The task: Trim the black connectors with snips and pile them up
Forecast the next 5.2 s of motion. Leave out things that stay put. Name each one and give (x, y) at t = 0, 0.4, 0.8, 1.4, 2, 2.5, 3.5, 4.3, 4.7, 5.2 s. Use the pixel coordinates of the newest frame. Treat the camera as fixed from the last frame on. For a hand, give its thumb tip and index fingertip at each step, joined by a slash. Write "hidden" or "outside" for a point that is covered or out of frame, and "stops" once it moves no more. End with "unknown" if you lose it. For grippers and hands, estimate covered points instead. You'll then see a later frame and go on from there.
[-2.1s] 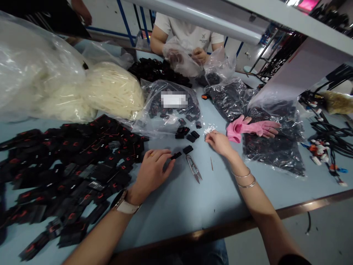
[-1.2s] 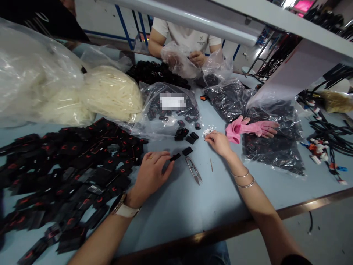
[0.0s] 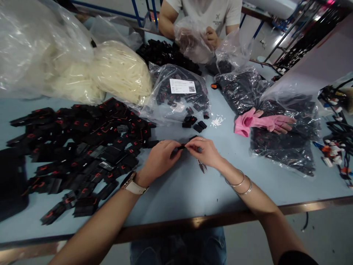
metal thread snips: (201, 165) (201, 165) (201, 165) (201, 165) (201, 165) (201, 165) (201, 165) (201, 165) (201, 152) (200, 142)
right hand: (188, 148)/(183, 148) (189, 148)/(183, 148) (189, 149)/(182, 149) (188, 153)/(182, 155) (189, 146)/(183, 146) (190, 148)/(182, 144) (190, 149)/(179, 142) (189, 149)/(196, 150) (198, 153)/(202, 155) (194, 142)/(198, 140)

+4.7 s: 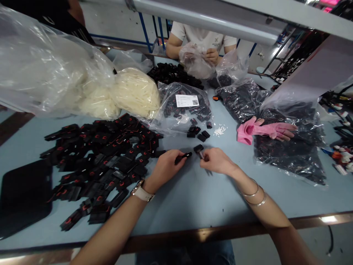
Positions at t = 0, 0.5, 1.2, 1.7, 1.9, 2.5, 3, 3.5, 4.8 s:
metal thread snips: (204, 160) (203, 151) (199, 154) (198, 154) (200, 154) (201, 153) (198, 154) (201, 153) (200, 152)
right hand: (202, 161)/(206, 164) (198, 151)/(202, 148) (194, 155)/(195, 153) stops

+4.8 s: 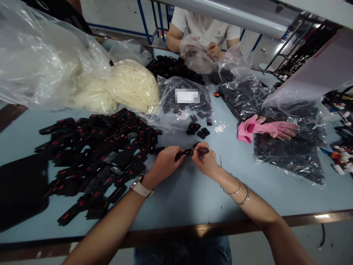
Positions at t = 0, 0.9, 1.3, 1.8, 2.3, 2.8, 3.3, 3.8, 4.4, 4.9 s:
metal thread snips: (200, 150) (199, 150) (201, 149) (218, 142) (202, 146) (193, 157) (219, 132) (221, 132) (195, 155) (192, 158)
black connector: (185, 152) (184, 152) (185, 152) hidden hidden hidden (166, 147) stops
black connector: (196, 144) (196, 144) (196, 144) (196, 144) (198, 146) (188, 160) (180, 153) (187, 157) (184, 155) (182, 156)
left hand: (183, 155)/(183, 155) (183, 155)/(183, 155) (183, 155)/(184, 154) (175, 148)/(173, 149) (179, 152)/(181, 149) (187, 158)/(190, 150) (184, 156)/(185, 150) (187, 158)/(188, 156) stops
right hand: (194, 151)/(194, 150) (194, 151)/(194, 151) (196, 150)/(197, 149) (214, 139)/(216, 139) (198, 148)/(197, 144) (192, 159)/(186, 156) (213, 133)/(212, 134) (217, 135)/(218, 138) (191, 156)/(194, 159) (191, 160)/(187, 155)

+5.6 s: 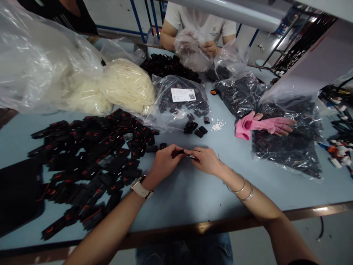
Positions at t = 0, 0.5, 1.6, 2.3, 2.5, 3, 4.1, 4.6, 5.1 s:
metal thread snips: (190, 155) (221, 128) (197, 146) (195, 147) (196, 147) (201, 146) (201, 152) stops
right hand: (192, 158)/(183, 152) (216, 128)/(216, 129) (188, 151)/(188, 153) (187, 155)/(185, 152) (187, 155)/(185, 153) (204, 136)/(194, 146) (195, 146)/(191, 153) (200, 144)/(195, 152) (195, 146)/(191, 153)

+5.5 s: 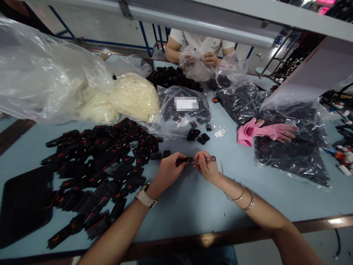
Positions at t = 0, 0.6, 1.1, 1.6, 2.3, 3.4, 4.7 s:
metal thread snips: (204, 160) (204, 160) (211, 152) (219, 149) (200, 153) (185, 182) (219, 138)
black connector: (186, 160) (187, 160) (189, 167) hidden hidden hidden hidden
black connector: (202, 140) (202, 140) (202, 140) (202, 140) (194, 150) (190, 171) (188, 163)
left hand: (187, 161)/(187, 160) (187, 161)/(187, 161) (191, 167)/(192, 165) (168, 150)/(166, 147) (183, 160)/(185, 154) (188, 166)/(192, 169) (187, 164)/(190, 161)
right hand: (199, 154)/(194, 160) (199, 154)/(194, 160) (211, 143)/(205, 151) (217, 139)/(213, 152) (201, 153)/(194, 146) (184, 178)/(183, 178) (216, 140)/(215, 140)

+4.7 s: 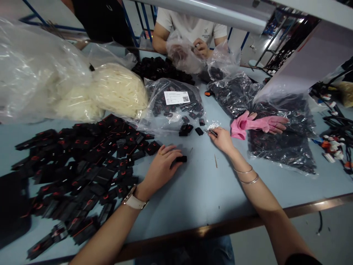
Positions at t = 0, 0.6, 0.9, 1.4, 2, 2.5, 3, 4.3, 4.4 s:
metal thread snips: (213, 132) (200, 144) (195, 150) (190, 157) (190, 163) (190, 163) (218, 130) (191, 154) (192, 152)
left hand: (180, 161)/(183, 157) (179, 160)/(180, 158) (179, 160)/(180, 157) (179, 160)/(180, 160) (180, 161)/(179, 160) (178, 161)/(179, 163) stops
right hand: (210, 134)/(209, 135) (194, 146)/(195, 149) (188, 154)/(188, 149) (186, 160)/(183, 153) (188, 160)/(182, 158) (186, 163)/(180, 159) (213, 131)/(215, 136) (183, 157)/(182, 156) (182, 159)/(183, 156)

